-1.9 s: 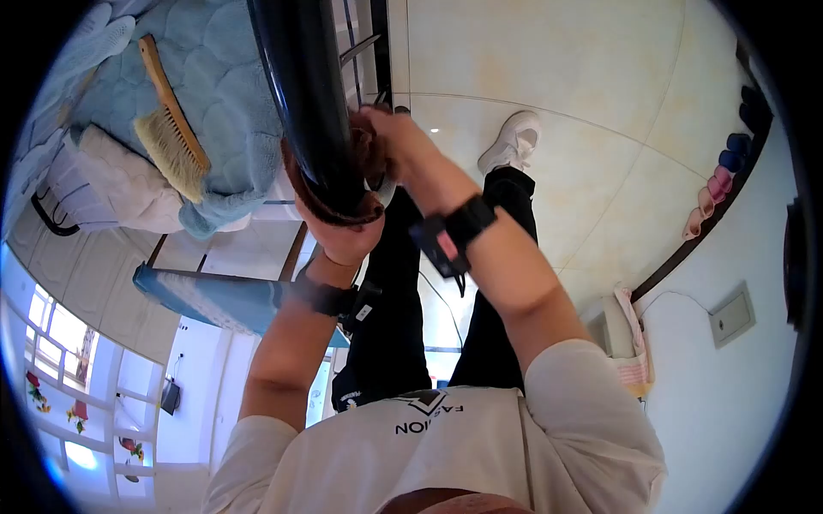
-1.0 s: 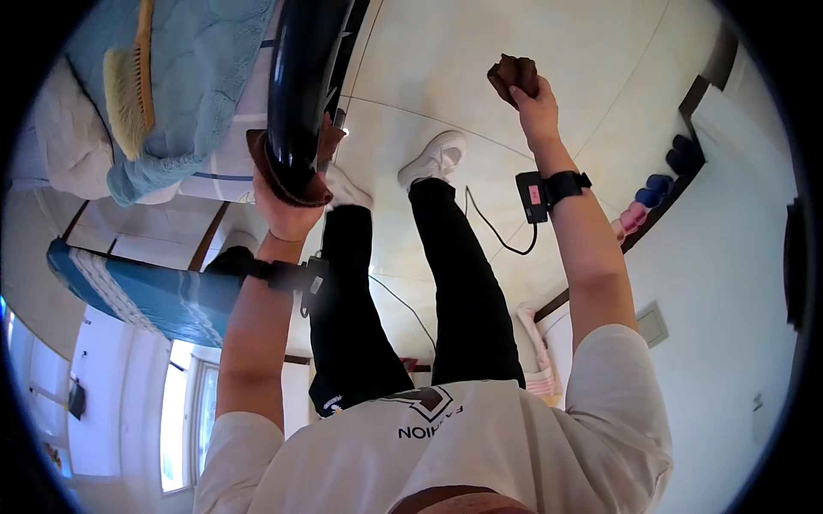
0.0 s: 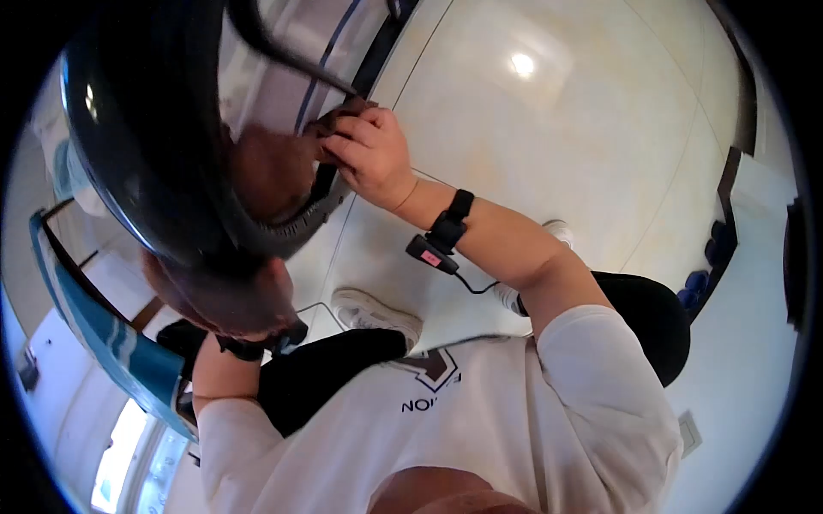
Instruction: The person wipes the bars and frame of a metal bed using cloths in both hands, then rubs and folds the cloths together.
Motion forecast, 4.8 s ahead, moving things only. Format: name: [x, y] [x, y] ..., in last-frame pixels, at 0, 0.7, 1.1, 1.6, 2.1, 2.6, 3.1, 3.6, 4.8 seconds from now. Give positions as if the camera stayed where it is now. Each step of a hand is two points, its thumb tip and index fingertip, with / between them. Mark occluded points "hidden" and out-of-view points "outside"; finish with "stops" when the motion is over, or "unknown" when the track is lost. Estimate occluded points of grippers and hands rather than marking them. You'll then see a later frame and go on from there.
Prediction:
brown cloth: [219, 296] [286, 188] [331, 186] [339, 162] [324, 236] [166, 344] [212, 116] [211, 129] [213, 122]
brown cloth: [337, 125] hidden hidden [352, 179] [328, 138] [333, 131] [381, 39] [391, 24] [347, 46]
left hand: [263, 237]/[193, 200] [341, 190]/[303, 167] [362, 182]/[342, 174] [367, 164]/[337, 159] [336, 244]/[314, 222] [152, 375]/[136, 356] [285, 144]/[140, 113] [288, 146]/[143, 118] [276, 150]/[130, 133]
right hand: [339, 153]/[326, 141] [352, 179]/[323, 169] [351, 177]/[337, 168] [348, 169]/[333, 164] [359, 153]/[332, 154] [370, 148]/[341, 143] [404, 73]/[373, 57] [426, 31]/[399, 20] [328, 45]/[328, 24]

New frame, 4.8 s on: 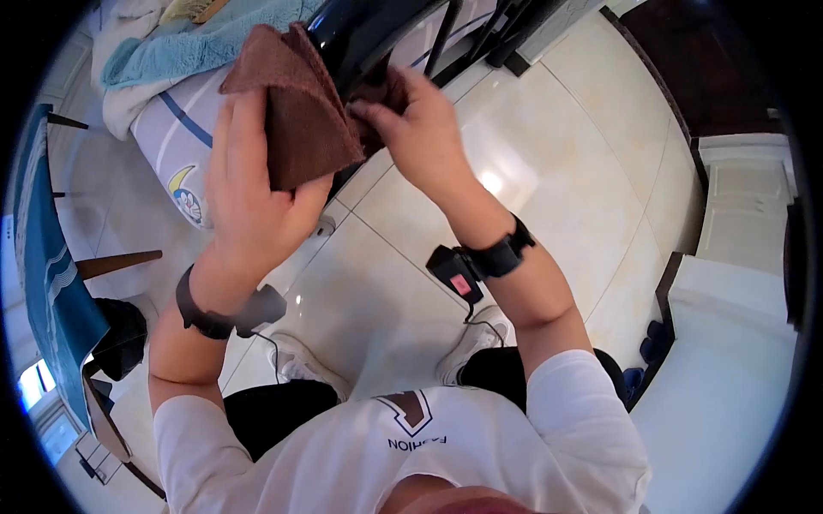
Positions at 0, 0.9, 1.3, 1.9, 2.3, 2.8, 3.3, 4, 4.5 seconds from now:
brown cloth: [298, 109] [294, 105] [294, 107] [283, 117] [273, 122] [278, 119] [287, 110] stops
brown cloth: [374, 113] [469, 14] [424, 86] [458, 71] [445, 78] [454, 72] [438, 97] [458, 55] [412, 94]
left hand: [314, 155]/[263, 75] [315, 160]/[261, 74] [319, 158]/[262, 73] [304, 145]/[266, 65] [338, 141]/[273, 74] [311, 140]/[272, 61] [313, 146]/[266, 69] [302, 157]/[255, 78] [315, 143]/[261, 62]
right hand: [363, 107]/[368, 93] [460, 8]/outside [413, 87]/[420, 77] [468, 89]/[464, 65] [464, 80]/[450, 62] [464, 85]/[452, 63] [454, 115]/[439, 89] [502, 44]/[466, 23] [427, 90]/[428, 65]

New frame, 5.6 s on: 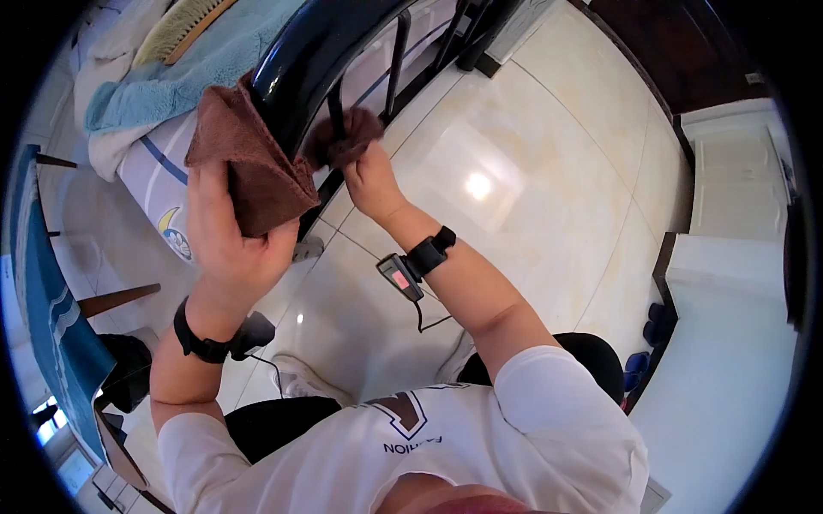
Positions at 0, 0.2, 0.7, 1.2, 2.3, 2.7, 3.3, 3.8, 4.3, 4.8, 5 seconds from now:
brown cloth: [345, 136] [344, 150] [356, 156] [332, 203] [362, 149] [362, 144] [360, 153] [391, 112] [408, 96] [395, 116] [398, 114]
left hand: [274, 187]/[218, 127] [268, 189]/[217, 128] [277, 187]/[219, 127] [288, 196]/[222, 137] [270, 185]/[220, 132] [271, 181]/[220, 126] [271, 188]/[220, 130] [290, 184]/[233, 125] stops
right hand: [345, 146]/[340, 126] [349, 169]/[339, 160] [364, 175]/[356, 153] [337, 220]/[319, 200] [368, 177]/[352, 159] [384, 165]/[359, 147] [377, 176]/[354, 156] [405, 120]/[390, 101] [426, 111]/[403, 96] [409, 112]/[396, 109] [408, 107]/[388, 104]

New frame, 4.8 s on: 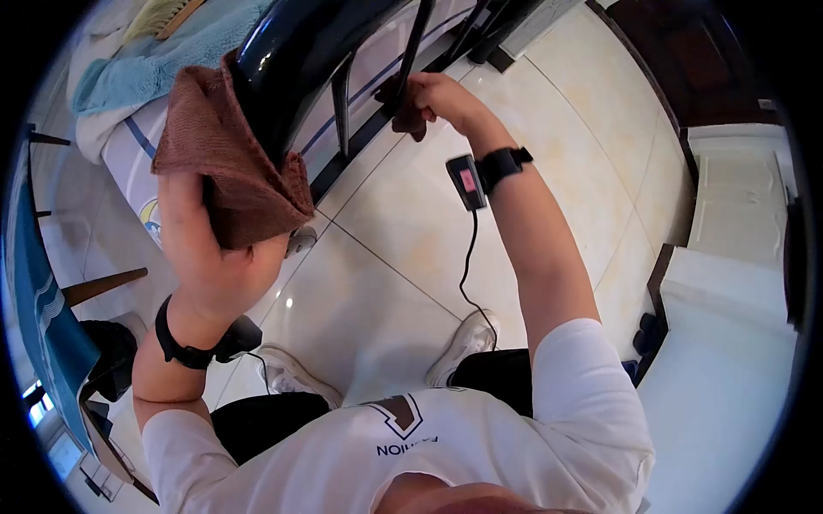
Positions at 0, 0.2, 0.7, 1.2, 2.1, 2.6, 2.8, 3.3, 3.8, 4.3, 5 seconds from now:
brown cloth: [404, 105] [408, 103] [402, 117] [373, 119] [334, 198] [318, 220] [331, 210] [399, 157] [432, 35] [432, 52] [367, 93]
left hand: [276, 177]/[206, 107] [276, 177]/[205, 107] [264, 181]/[197, 109] [264, 177]/[188, 105] [261, 183]/[192, 119] unknown
right hand: [420, 102]/[406, 98] [419, 97]/[397, 91] [414, 136]/[403, 100] [383, 150]/[375, 118] [334, 235]/[322, 209] [334, 227]/[310, 207] [326, 233]/[301, 217] [413, 157]/[406, 135] [414, 44]/[416, 31] [452, 26]/[438, 22] [337, 115]/[334, 88]

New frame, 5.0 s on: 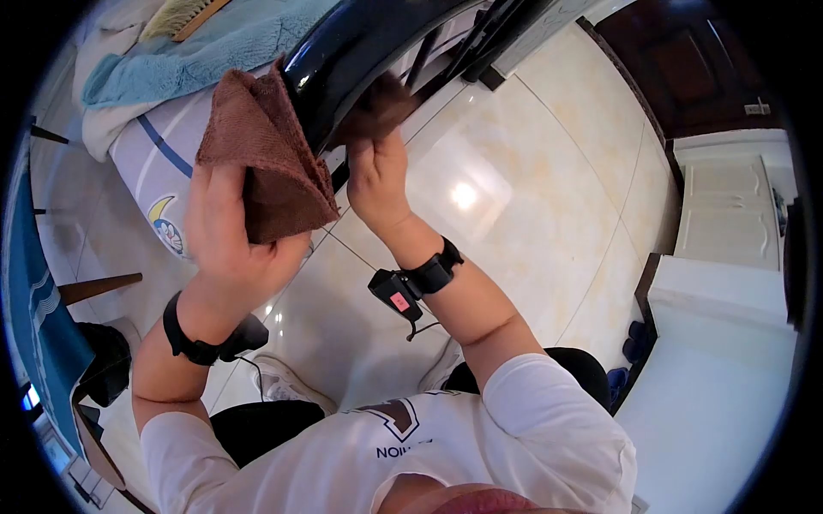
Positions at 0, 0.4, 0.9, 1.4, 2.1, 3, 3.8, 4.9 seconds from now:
brown cloth: [266, 152] [267, 152] [260, 149] [256, 161] [261, 162] [261, 161] [254, 166] [272, 156]
brown cloth: [378, 109] [359, 159] [435, 81] [462, 86] [409, 172] [450, 64] outside [406, 122]
left hand: [303, 189]/[247, 115] [296, 185]/[242, 114] [294, 177]/[251, 103] [295, 173]/[270, 81] [283, 177]/[249, 109] [291, 171]/[256, 83] [308, 171]/[279, 91] [295, 189]/[243, 116]
right hand: [352, 128]/[348, 103] [378, 167]/[376, 137] [418, 99]/[422, 84] [417, 97]/[421, 98] [428, 157]/[429, 162] [451, 70]/[458, 53] outside [395, 136]/[407, 109]

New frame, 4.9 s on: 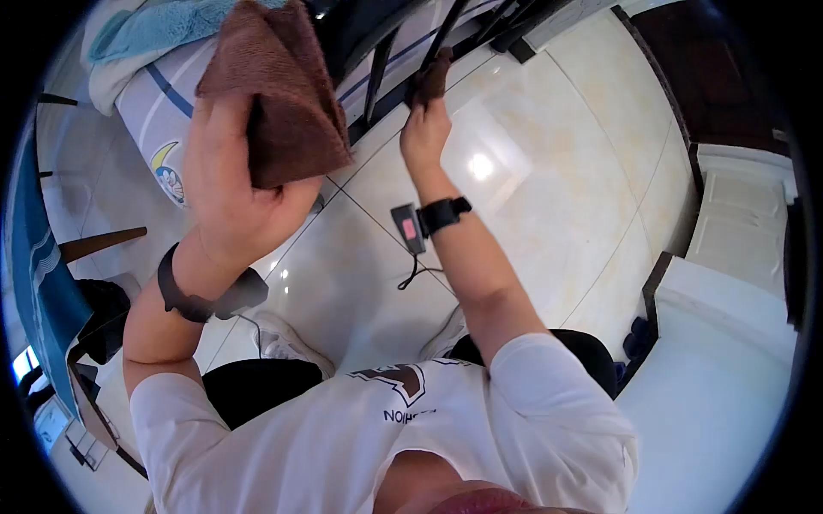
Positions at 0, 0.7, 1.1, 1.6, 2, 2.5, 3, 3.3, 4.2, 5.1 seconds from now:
brown cloth: [280, 93] [288, 100] [314, 108] [300, 202] [301, 199] [279, 222] [297, 102] outside outside outside
brown cloth: [431, 80] hidden hidden [327, 169] [285, 204] [302, 205] [570, 91] [426, 26] outside [445, 27]
left hand: [305, 131]/[251, 46] [307, 139]/[262, 65] [290, 150]/[249, 82] [308, 229]/[312, 213] [329, 199]/[308, 189] [331, 200]/[291, 187] [301, 152]/[306, 105] [384, 36]/outside [334, 21]/outside [336, 17]/outside
right hand: [418, 92]/[433, 66] [349, 163]/[354, 140] [350, 163]/[339, 143] [346, 158]/[309, 108] [303, 187]/[253, 119] [303, 208]/[298, 138] [605, 117]/[627, 82] [423, 50]/[465, 7] outside [439, 30]/[455, 12]

